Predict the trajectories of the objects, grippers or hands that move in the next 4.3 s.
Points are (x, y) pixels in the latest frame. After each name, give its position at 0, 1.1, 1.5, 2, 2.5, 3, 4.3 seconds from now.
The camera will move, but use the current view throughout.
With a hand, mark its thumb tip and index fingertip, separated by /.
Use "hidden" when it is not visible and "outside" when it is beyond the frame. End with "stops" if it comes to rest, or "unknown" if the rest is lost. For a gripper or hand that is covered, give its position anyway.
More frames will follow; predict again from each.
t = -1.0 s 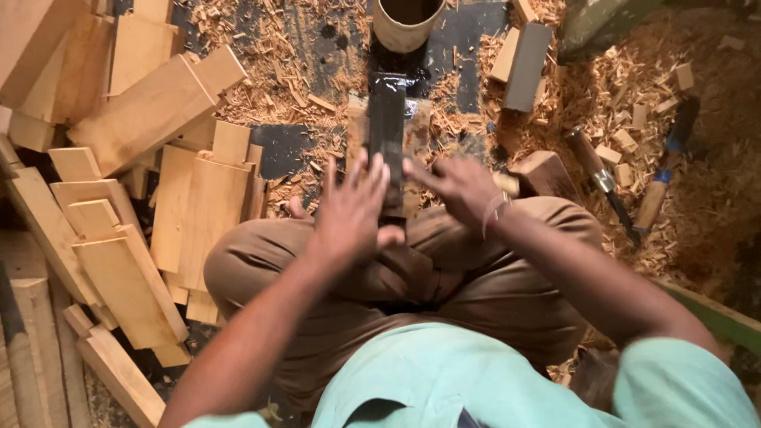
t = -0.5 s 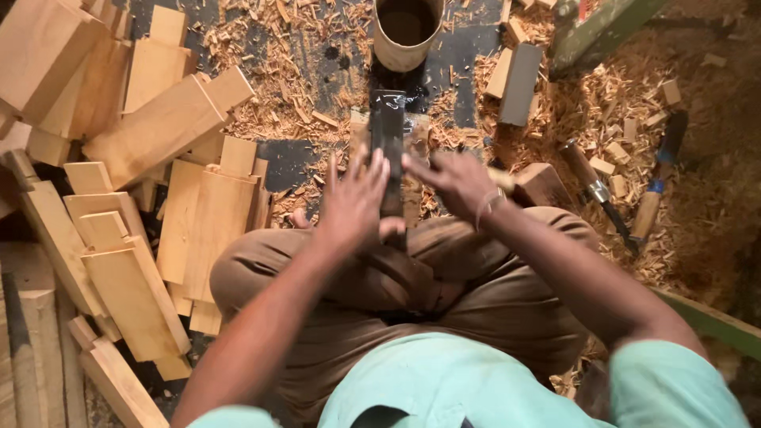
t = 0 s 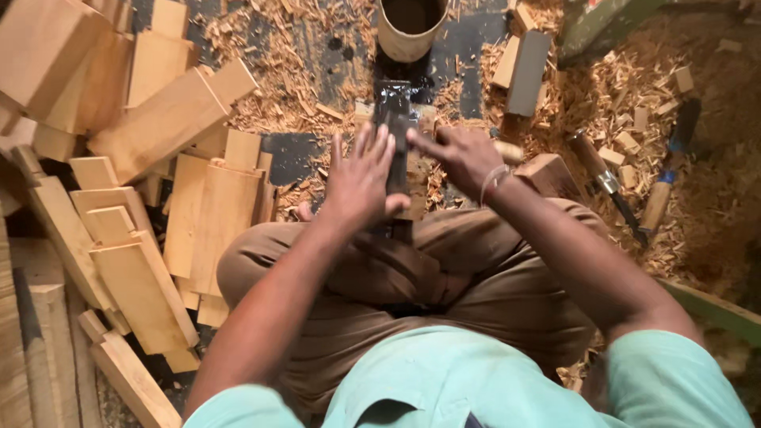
wide chisel with wooden handle: (449, 143) (446, 133) (451, 108) (451, 207) (453, 192) (459, 195) (460, 191)
left hand: (411, 207)/(389, 139) (407, 197)/(386, 131) (410, 151)/(387, 91) (409, 188)/(408, 164) (404, 176)/(400, 175) (399, 155)/(398, 180) (397, 152)/(402, 170)
right hand: (442, 152)/(408, 142) (434, 157)/(404, 133) (445, 113)/(416, 97) (444, 192)/(430, 197) (478, 221)/(486, 192) (475, 216)/(491, 193) (476, 215)/(491, 191)

